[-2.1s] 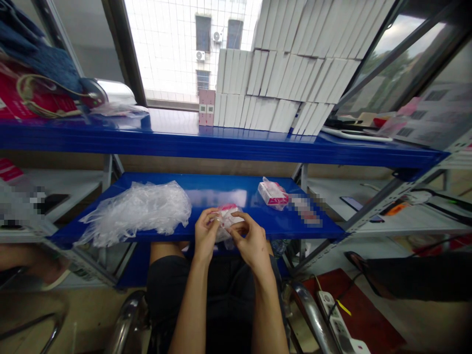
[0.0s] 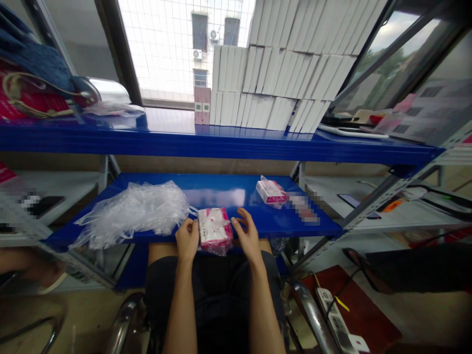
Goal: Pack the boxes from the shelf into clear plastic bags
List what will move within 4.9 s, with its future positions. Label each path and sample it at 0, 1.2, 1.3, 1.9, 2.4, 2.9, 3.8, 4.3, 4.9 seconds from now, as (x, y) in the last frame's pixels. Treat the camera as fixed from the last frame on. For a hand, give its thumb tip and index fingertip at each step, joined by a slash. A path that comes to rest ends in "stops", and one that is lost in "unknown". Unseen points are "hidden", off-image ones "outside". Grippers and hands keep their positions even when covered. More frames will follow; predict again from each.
bagged magenta and white boxes: (215, 229) (276, 177) (273, 184) (277, 182) stops
clear plastic bag: hidden hidden hidden hidden hidden hidden (172, 205) (210, 198) (219, 209)
left hand: (196, 221)/(197, 230) (260, 196)/(257, 187) (262, 203)/(258, 193) (255, 202)/(262, 203) (209, 201)/(208, 201) (180, 202)/(178, 207) (163, 197)/(170, 194) (200, 207)/(192, 197) (199, 223)/(208, 201)
right hand: (234, 221)/(239, 209) (271, 183)/(286, 176) (271, 187)/(284, 180) (240, 184)/(238, 184) (178, 187)/(179, 194) (159, 186)/(157, 191) (187, 191)/(179, 199) (231, 194)/(223, 187) (246, 215)/(229, 197)

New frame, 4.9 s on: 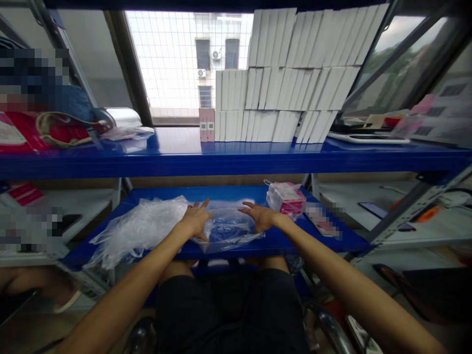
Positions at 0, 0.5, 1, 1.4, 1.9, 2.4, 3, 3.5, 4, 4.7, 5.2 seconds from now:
clear plastic bag: (229, 225) (229, 228) (229, 237) (238, 234) (236, 261) stops
pair of pink boxes: (204, 125) (204, 125) (204, 125) (204, 125) (204, 125) (203, 127) (196, 126) (200, 131) (228, 217) (241, 239) (237, 234)
right hand: (257, 231)/(238, 212) (245, 231)/(239, 230) (253, 253)/(233, 226) (243, 222)/(236, 219) (206, 127)/(204, 131) (197, 126)/(191, 113) (195, 117)/(199, 99) (218, 115)/(210, 97) (256, 197)/(267, 178) (255, 236)/(249, 228) (255, 242)/(255, 225)

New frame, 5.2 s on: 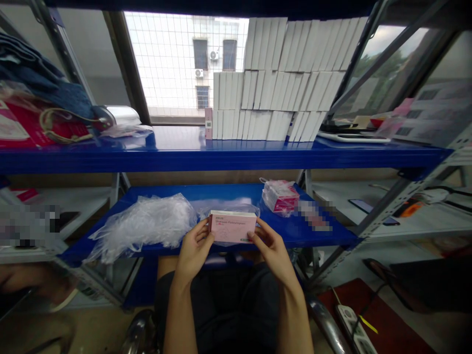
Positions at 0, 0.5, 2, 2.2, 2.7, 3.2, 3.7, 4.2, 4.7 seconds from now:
clear plastic bag: (227, 206) (227, 206) (227, 206) (227, 206) (224, 222) (226, 222) (228, 229) (228, 230) (224, 232)
pair of pink boxes: (233, 227) (233, 231) (231, 217) (228, 221) (227, 225) (228, 225) (223, 235) (226, 236) (224, 241)
left hand: (217, 232)/(215, 219) (217, 234)/(217, 224) (219, 226)/(211, 214) (220, 230)/(213, 220) (210, 229)/(209, 221) (213, 225)/(206, 214) (208, 226)/(204, 235) (216, 225)/(209, 236) (233, 243)/(238, 229)
right hand: (250, 233)/(250, 218) (250, 235)/(252, 229) (246, 228)/(249, 217) (244, 230)/(244, 227) (248, 230)/(251, 222) (253, 226)/(257, 223) (259, 225)/(257, 224) (237, 237)/(233, 236) (234, 238)/(229, 237)

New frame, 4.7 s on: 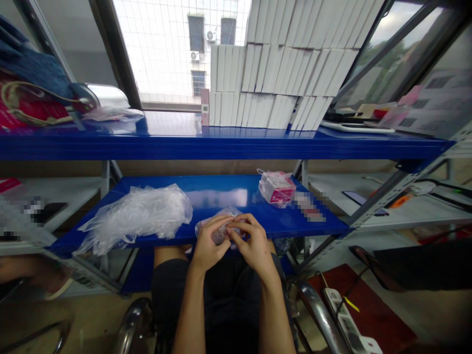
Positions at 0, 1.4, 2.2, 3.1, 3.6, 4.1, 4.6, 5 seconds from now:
clear plastic bag: (222, 224) (225, 227) (226, 237) (229, 246) (231, 229) (232, 237) (222, 238) (222, 232)
pair of pink boxes: (221, 231) (222, 231) (226, 239) (229, 249) (230, 229) (232, 235) (222, 236) (222, 230)
left hand: (230, 233)/(235, 220) (231, 233)/(231, 220) (226, 232)/(236, 226) (229, 229)/(231, 223) (187, 216)/(185, 217) (209, 214)/(218, 211) (204, 218)/(206, 213) (193, 215)/(199, 212)
right hand: (231, 229)/(226, 227) (228, 232)/(232, 223) (231, 231)/(227, 222) (232, 220)/(229, 222) (268, 216)/(264, 224) (247, 216)/(240, 218) (229, 219)/(230, 234) (229, 240)/(229, 220)

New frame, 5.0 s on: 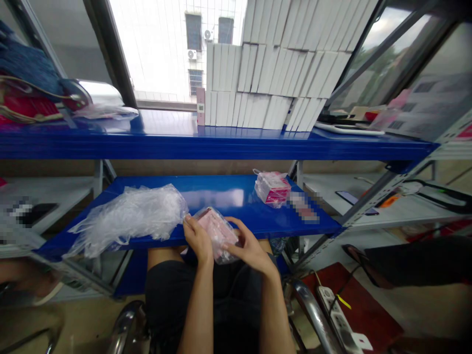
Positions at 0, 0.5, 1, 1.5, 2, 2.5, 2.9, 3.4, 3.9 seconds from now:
clear plastic bag: (217, 234) (274, 186) (272, 181) stops
pair of pink boxes: (218, 232) (273, 186) (272, 181) stops
clear plastic bag: hidden hidden hidden hidden (165, 206) (191, 202) (205, 194) (210, 205) (216, 204)
left hand: (188, 217)/(194, 214) (259, 192)/(254, 181) (272, 196)/(266, 184) (203, 204)/(207, 202) (153, 215)/(160, 211) (183, 201)/(188, 198) (184, 212)/(193, 182) (197, 225)/(200, 190) (209, 211)/(202, 196)
right hand: (224, 242)/(225, 222) (286, 184)/(288, 184) (289, 175)/(290, 176) (215, 195)/(209, 193) (181, 208)/(179, 211) (201, 202)/(203, 209) (232, 200)/(218, 197) (232, 204)/(223, 206) (233, 201)/(229, 203)

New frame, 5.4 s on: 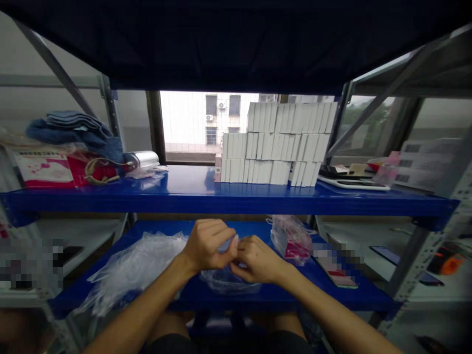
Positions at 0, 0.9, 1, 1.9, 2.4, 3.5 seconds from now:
single pink box: (218, 169) (218, 169) (217, 167) (218, 159) (227, 266) (240, 285)
left hand: (235, 238)/(235, 243) (198, 168)/(201, 162) (196, 166)/(199, 159) (191, 156)/(196, 155) (207, 266)/(203, 256) (218, 292)/(223, 280)
right hand: (231, 262)/(235, 268) (211, 168)/(218, 160) (209, 168)/(219, 159) (231, 160)/(245, 147) (248, 271)/(256, 275) (261, 291)/(267, 281)

